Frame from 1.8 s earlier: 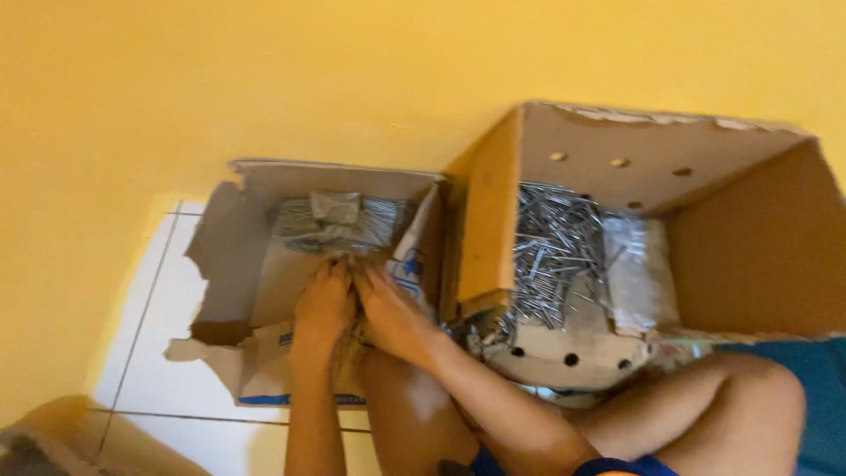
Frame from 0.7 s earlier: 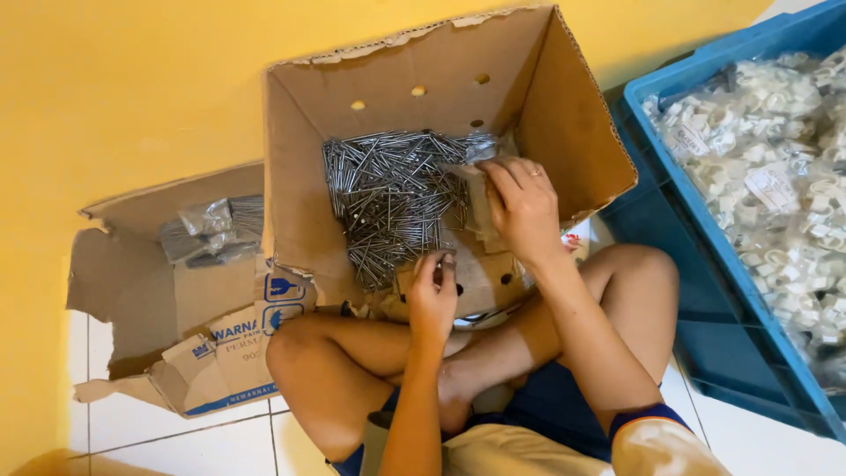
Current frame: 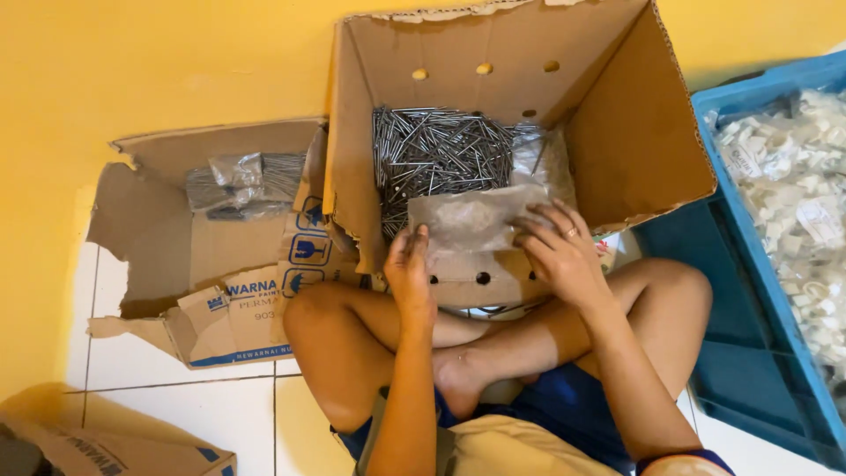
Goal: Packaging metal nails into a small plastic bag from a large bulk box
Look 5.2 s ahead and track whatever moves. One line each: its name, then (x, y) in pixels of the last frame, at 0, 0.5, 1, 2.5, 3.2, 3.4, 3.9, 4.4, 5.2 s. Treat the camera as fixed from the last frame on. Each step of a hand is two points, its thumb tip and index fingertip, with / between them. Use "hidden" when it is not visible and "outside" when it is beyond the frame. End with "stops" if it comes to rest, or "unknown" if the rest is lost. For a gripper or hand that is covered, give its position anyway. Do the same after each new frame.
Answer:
small clear plastic bag: (473, 219) (475, 190) (475, 189) (473, 200) (462, 232) (461, 235) (481, 220) (482, 263) (474, 203)
left hand: (423, 232)/(421, 228) (455, 226)/(447, 217) (445, 223)/(441, 219) (468, 227)/(471, 223) (433, 235)/(439, 236) (439, 233)/(444, 238) (448, 227)/(454, 230) (463, 234)/(469, 230) (471, 233)/(428, 202)
right hand: (518, 240)/(516, 240) (465, 247)/(469, 213) (487, 226)/(492, 208) (489, 232)/(494, 214) (467, 251)/(470, 238) (469, 249)/(470, 235) (498, 218)/(495, 211) (484, 221)/(474, 228) (483, 237)/(492, 204)

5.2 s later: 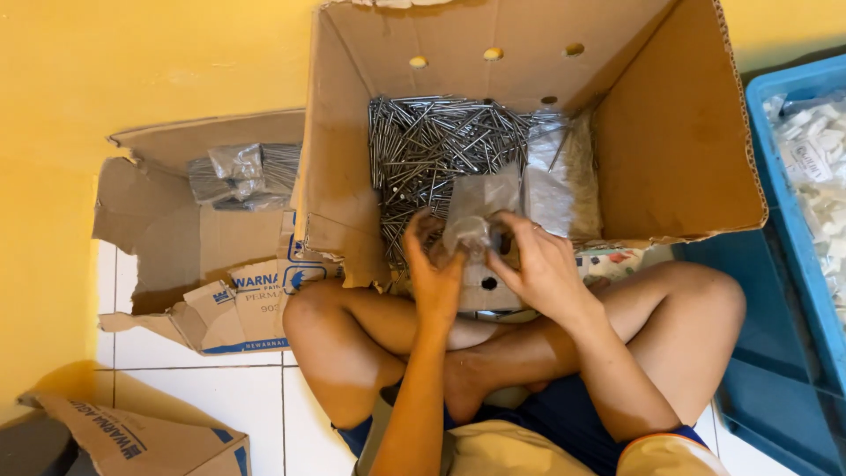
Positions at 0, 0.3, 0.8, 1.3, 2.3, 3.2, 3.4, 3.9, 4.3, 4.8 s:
small clear plastic bag: (478, 214) (472, 213) (471, 220) (471, 223) (466, 270) (482, 254) (473, 254) (475, 259) (484, 261) (478, 238)
steel nail: hidden hidden hidden hidden hidden (507, 227) (483, 245) hidden hidden hidden
left hand: (475, 246)/(429, 210) (450, 247)/(437, 227) (460, 254)/(455, 221) (462, 258)/(453, 218) (441, 251)/(458, 237) (451, 238)/(457, 219) (452, 239)/(453, 220) (450, 241)/(456, 228) (462, 263)/(477, 258) (447, 256)/(465, 251)
right hand: (487, 253)/(498, 217) (494, 249)/(509, 197) (499, 255)/(498, 223) (496, 249)/(490, 248) (463, 182)/(467, 157) (510, 230)/(518, 214) (487, 251)/(489, 235) (509, 284)/(510, 266) (514, 265)/(511, 260) (492, 192)/(490, 182)

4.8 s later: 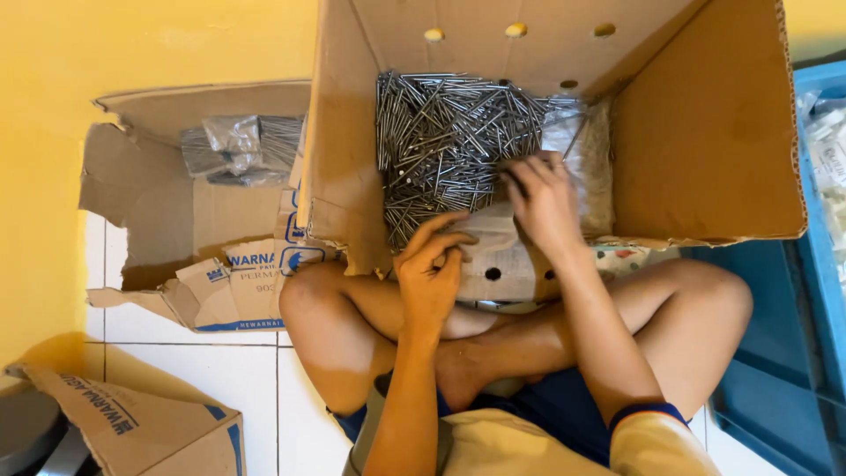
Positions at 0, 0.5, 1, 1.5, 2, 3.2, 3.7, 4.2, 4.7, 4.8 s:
steel nail: hidden (544, 164) (517, 212) (486, 227) hidden hidden hidden hidden hidden hidden
steel nail: hidden hidden hidden hidden hidden hidden (505, 170) (505, 213) (481, 219) hidden
left hand: (455, 248)/(476, 243) (457, 235)/(471, 219) (470, 238)/(480, 220) (471, 238)/(480, 217) (472, 241)/(486, 220) (463, 243)/(485, 234) (461, 236)/(483, 222) (465, 234)/(481, 216) (463, 232)/(473, 209) (463, 232)/(473, 209)
right hand: (504, 180)/(502, 170) (535, 167)/(551, 146) (521, 222)/(566, 190) (500, 242)/(493, 237) (518, 240)/(522, 219) (509, 169)/(512, 156) (514, 181)/(518, 162) (506, 221)/(513, 184) (498, 225)/(488, 219) (507, 204)/(504, 191)

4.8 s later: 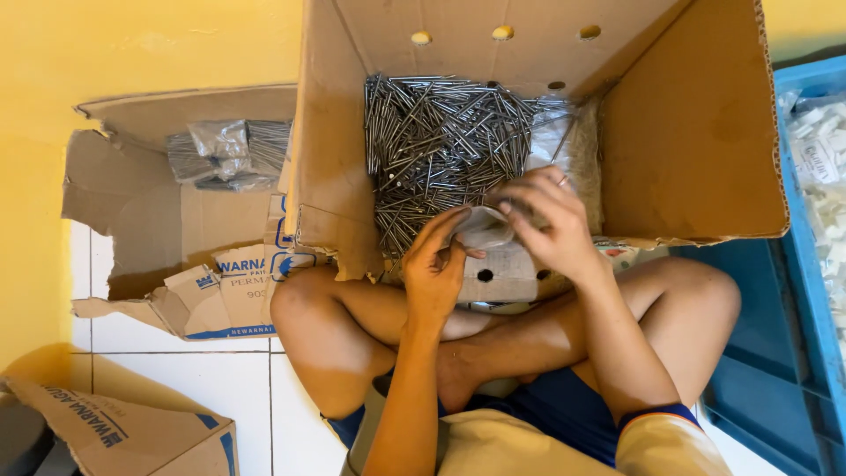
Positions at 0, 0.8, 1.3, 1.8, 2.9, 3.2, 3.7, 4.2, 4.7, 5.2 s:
small clear plastic bag: (484, 230) (485, 230) (485, 228) (474, 233) (479, 228) (479, 228) (466, 232) (478, 231) stops
steel nail: hidden (478, 150) (512, 202) hidden hidden hidden hidden hidden hidden hidden
steel nail: hidden hidden hidden hidden hidden (504, 160) (464, 221) hidden hidden hidden
steel nail: hidden hidden hidden hidden hidden hidden hidden hidden (492, 163) (493, 214)
right hand: (499, 207)/(496, 194) (485, 162)/(487, 157) (525, 196)/(527, 188) (483, 225)/(478, 222) (489, 166)/(488, 157) (510, 167)/(552, 126) (480, 228)/(472, 220) (484, 162)/(486, 147) (498, 164)/(499, 153) (513, 210)/(511, 192)

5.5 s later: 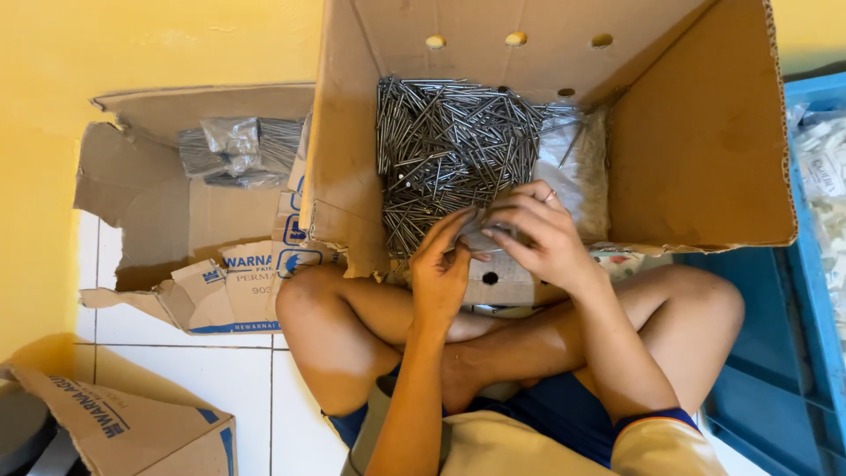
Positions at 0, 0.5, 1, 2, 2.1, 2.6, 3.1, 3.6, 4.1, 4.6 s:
steel nail: hidden hidden hidden hidden hidden (489, 164) (492, 204) hidden hidden hidden
left hand: (461, 239)/(471, 213) (461, 238)/(470, 212) (460, 237)/(470, 211) (460, 231)/(467, 207) (458, 233)/(466, 206) (456, 230)/(465, 205) (465, 239)/(467, 206) (451, 244)/(460, 217) (440, 243)/(451, 216) (451, 246)/(459, 214)
right hand: (485, 233)/(485, 222) (501, 178)/(506, 164) (494, 177)/(499, 170) (493, 203)/(489, 189) (501, 177)/(500, 165) (491, 166)/(497, 158) (497, 207)/(547, 165) (497, 201)/(495, 190) (483, 153)/(481, 144) (485, 234)/(476, 223)

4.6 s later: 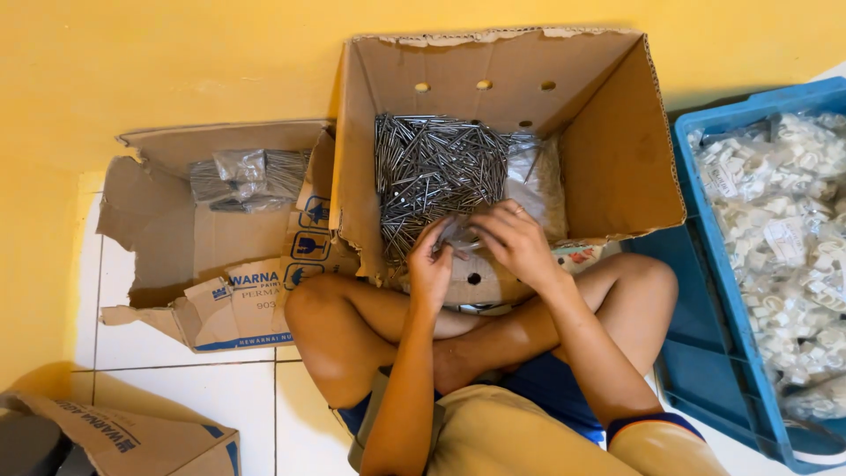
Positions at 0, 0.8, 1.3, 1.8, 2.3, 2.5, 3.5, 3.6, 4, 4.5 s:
small clear plastic bag: (459, 237) (465, 237) (460, 235) (466, 239) (467, 238) (464, 239) (459, 239) (457, 237) (481, 236) (481, 238)
steel nail: hidden hidden hidden hidden (483, 181) (472, 229) hidden hidden hidden hidden
steel nail: hidden hidden hidden hidden hidden hidden hidden hidden (510, 164) (513, 206)
left hand: (444, 246)/(450, 218) (446, 248)/(452, 217) (451, 247)/(454, 219) (450, 250)/(454, 222) (450, 253)/(454, 222) (453, 253)/(457, 221) (441, 240)/(435, 221) (438, 235)/(440, 231) (468, 225)/(470, 214) (460, 232)/(452, 217)
right hand: (472, 229)/(465, 220) (478, 182)/(480, 168) (472, 239)/(462, 234) (465, 196)/(458, 181) (490, 178)/(509, 145) (479, 232)/(476, 216) (490, 181)/(505, 167) (495, 182)/(505, 174) (512, 169)/(515, 163) (516, 206)/(521, 195)

